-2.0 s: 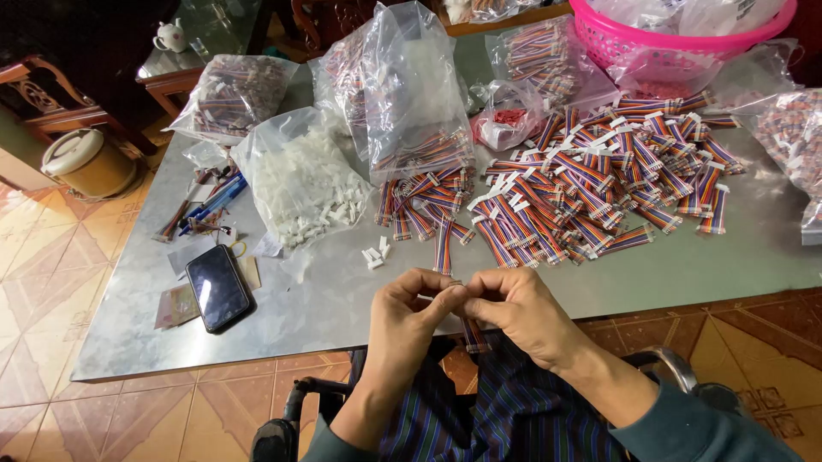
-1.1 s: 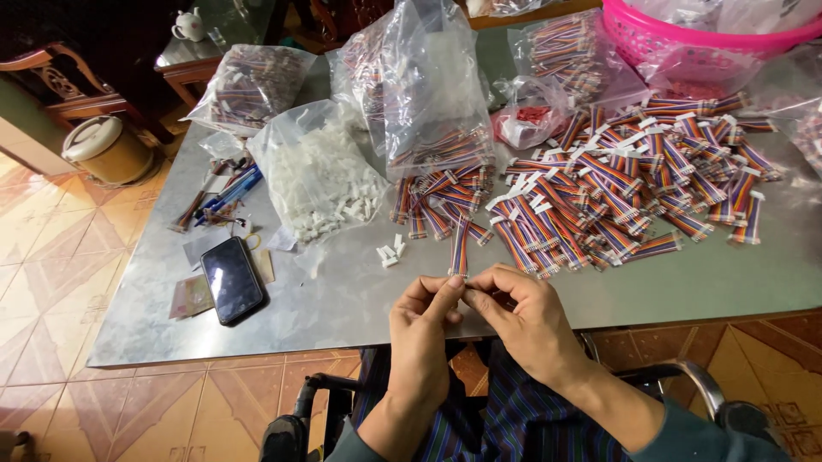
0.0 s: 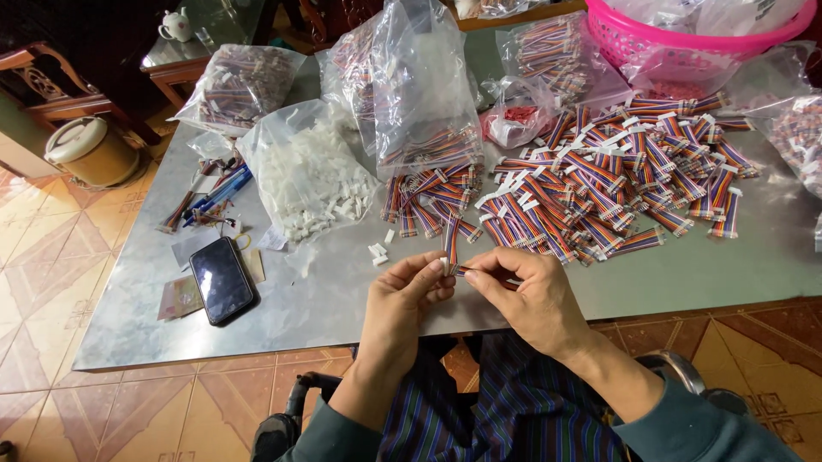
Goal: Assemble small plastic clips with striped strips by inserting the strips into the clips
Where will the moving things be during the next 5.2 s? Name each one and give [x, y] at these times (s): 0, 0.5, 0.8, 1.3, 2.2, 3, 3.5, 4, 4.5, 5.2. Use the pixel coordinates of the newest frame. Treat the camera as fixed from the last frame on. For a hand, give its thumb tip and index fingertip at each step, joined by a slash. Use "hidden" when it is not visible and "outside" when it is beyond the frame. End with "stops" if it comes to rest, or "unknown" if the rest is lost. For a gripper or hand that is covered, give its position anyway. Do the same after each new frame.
striped ribbon cable strip: [485, 273] [487, 278] [489, 278] [488, 282] [489, 279] [483, 286] [483, 283] [478, 285] [478, 285] [502, 234]
small white plastic clip: [444, 266] [451, 269] [452, 271] [458, 277] [458, 279] [456, 279] [454, 276] [460, 278] [456, 277] hidden
left hand: [441, 263]/[445, 257] [446, 264]/[451, 261] [447, 266]/[453, 262] [452, 272]/[454, 265] [454, 283]/[456, 269] [451, 284]/[455, 269] [446, 272]/[454, 267] [453, 275]/[460, 285] [446, 267]/[451, 290] [457, 263]/[436, 261]
right hand: [469, 274]/[468, 279] [468, 277]/[469, 281] [470, 277]/[469, 281] [468, 282]/[476, 300] [473, 281]/[474, 287] [464, 293]/[467, 301] [464, 288]/[467, 295] [462, 284]/[459, 294] [458, 286]/[460, 300] [491, 259]/[483, 244]

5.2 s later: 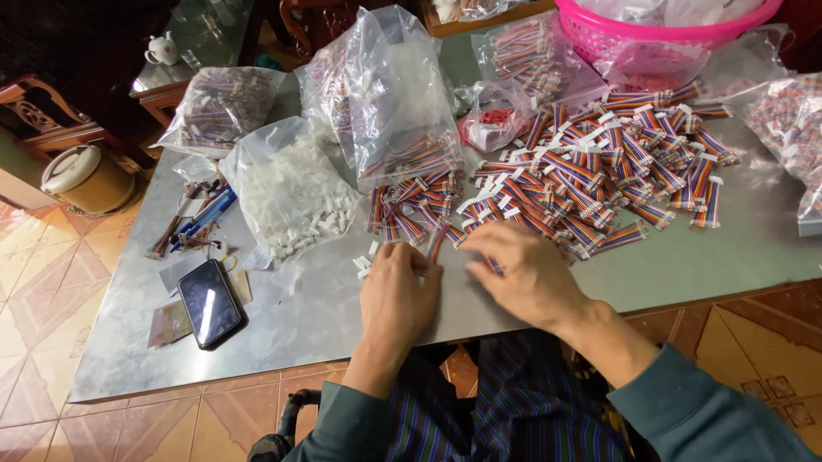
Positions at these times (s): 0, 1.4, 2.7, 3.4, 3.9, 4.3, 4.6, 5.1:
striped ribbon cable strip: [434, 248] [408, 246] [452, 298] [456, 324] [454, 299] [455, 299] [467, 283] [470, 271]
left hand: [440, 270]/[420, 269] [398, 276]/[395, 243] [455, 325]/[434, 275] [444, 294]/[445, 298] [430, 288]/[422, 295] [428, 287]/[425, 302] [434, 273]/[421, 270] [394, 254]/[389, 247]
right hand: [471, 265]/[462, 250] [435, 284]/[435, 265] [445, 291]/[450, 293] [443, 307]/[447, 318] [433, 299]/[439, 310] [434, 299]/[436, 308] [446, 278]/[445, 291] [451, 277]/[455, 285]

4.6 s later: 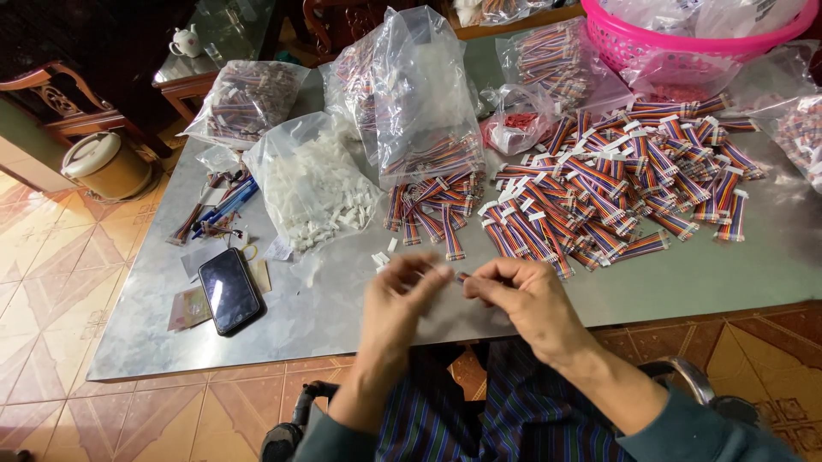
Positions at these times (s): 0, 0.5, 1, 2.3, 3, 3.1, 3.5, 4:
small white plastic clip: [392, 244] [397, 248] [450, 277] [459, 288] [461, 293] [461, 292] stops
left hand: [456, 270]/[441, 267] [414, 250]/[409, 243] [443, 273]/[445, 267] [455, 286]/[456, 274] [456, 298]/[459, 281] [459, 298]/[462, 282] [457, 296]/[463, 279] [450, 282]/[457, 272]
right hand: [467, 276]/[465, 289] [472, 275]/[476, 283] [470, 279]/[472, 287] [467, 296]/[477, 311] [479, 292]/[479, 309] [477, 292]/[479, 303] [472, 299]/[480, 311] [470, 293]/[474, 304]

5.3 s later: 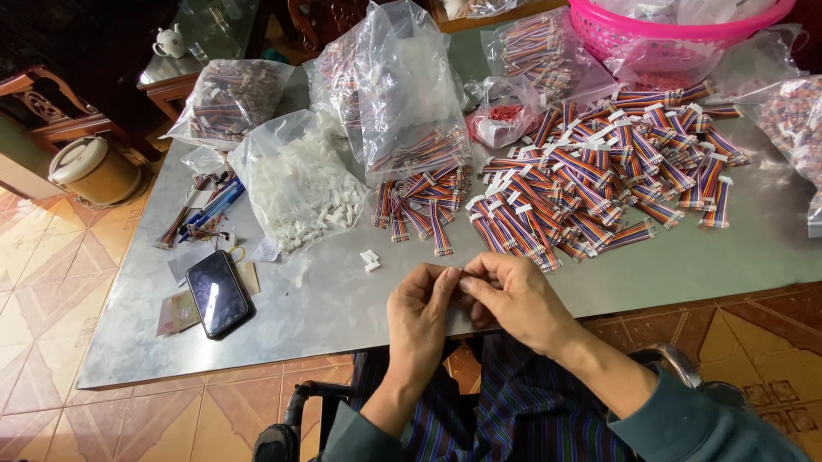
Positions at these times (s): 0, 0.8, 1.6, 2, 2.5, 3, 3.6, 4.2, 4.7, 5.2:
striped ribbon cable strip: [478, 281] [493, 235] [479, 236] stops
striped ribbon cable strip: [439, 231] [434, 232] [455, 261] [461, 295] [465, 330] [461, 286] [473, 273] [472, 281] [474, 283] [473, 289]
small white plastic clip: [459, 273] [477, 215] [469, 215] stops
small white plastic clip: [372, 267] [372, 267] [372, 267] [372, 267] [372, 267] [372, 267] [377, 273] [435, 274] [438, 280] [442, 289]
left hand: [452, 271]/[458, 289] [424, 255]/[416, 247] [458, 286]/[441, 246] [461, 323]/[451, 270] [453, 293]/[450, 297] [434, 288]/[423, 273] [397, 283]/[388, 268] [428, 269]/[435, 263] [431, 275]/[439, 267] [437, 286]/[445, 276]
right hand: [459, 280]/[464, 293] [484, 261]/[481, 250] [448, 285]/[449, 291] [449, 285]/[448, 281] [443, 309]/[462, 320] [445, 290]/[442, 296] [454, 277]/[457, 284] [453, 280]/[451, 286] [453, 285]/[453, 292] [457, 289]/[460, 308]

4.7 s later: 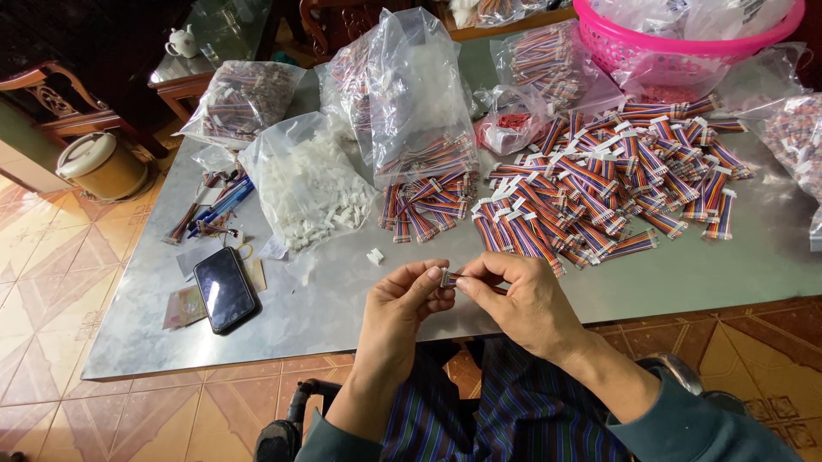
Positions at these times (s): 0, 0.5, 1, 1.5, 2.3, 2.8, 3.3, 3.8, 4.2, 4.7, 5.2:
striped ribbon cable strip: [480, 281] [480, 287] [481, 285] [480, 285] [479, 285] [477, 284] [469, 287] [474, 286] [473, 284] [496, 242] [497, 241]
small white plastic clip: [444, 277] [449, 287] [450, 283] [453, 282] [450, 279] [450, 278] [447, 281] [453, 281] [451, 276] [472, 233] [474, 236]
left hand: [438, 272]/[445, 265] [444, 283]/[451, 274] [445, 289]/[448, 275] [451, 288]/[454, 272] [445, 283]/[449, 268] [446, 282]/[448, 268] [439, 275]/[448, 285] [447, 279]/[455, 293] [442, 272]/[450, 291] [430, 209]/[430, 188] [431, 197]/[437, 189]
right hand: [459, 282]/[460, 290] [463, 287]/[466, 306] [467, 285]/[462, 296] [465, 288]/[475, 301] [459, 291]/[463, 302] [460, 287]/[462, 297] [450, 292]/[453, 292] [456, 284]/[456, 298] [450, 286]/[456, 301] [495, 248]/[491, 231] [498, 245]/[494, 229]

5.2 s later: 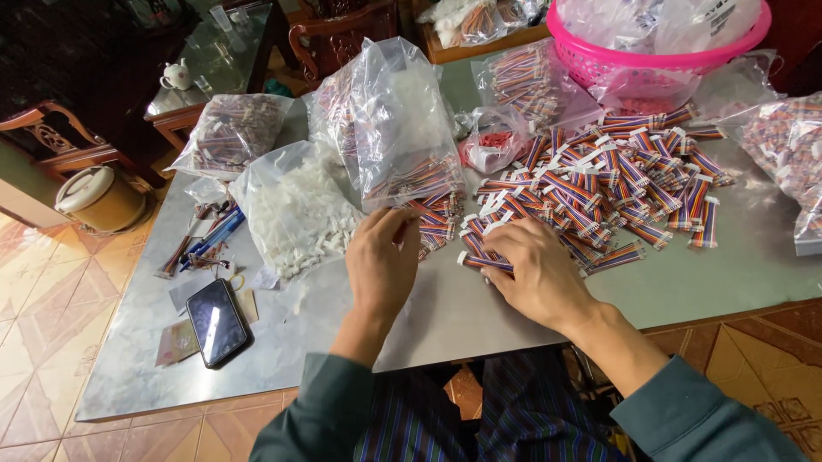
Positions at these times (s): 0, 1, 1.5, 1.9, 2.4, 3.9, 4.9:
striped ribbon cable strip: [485, 263] [464, 275] stops
striped ribbon cable strip: [406, 231] [442, 298] [447, 302] [454, 315] [449, 331] [463, 298] [457, 302]
small white plastic clip: [361, 286] [361, 286] [361, 286] [361, 286] [361, 286] [357, 287] [428, 301]
left hand: [417, 223]/[422, 214] [443, 320]/[444, 317] [447, 330]/[451, 337] [450, 341]/[454, 348] [434, 305]/[439, 304] [375, 290]/[359, 278] [434, 313]/[426, 294]
right hand: [487, 266]/[482, 250] [443, 295]/[442, 295] [439, 315]/[443, 319] [443, 307]/[448, 314] [432, 317]/[429, 324] [444, 301]/[449, 309] [438, 304]/[444, 312]

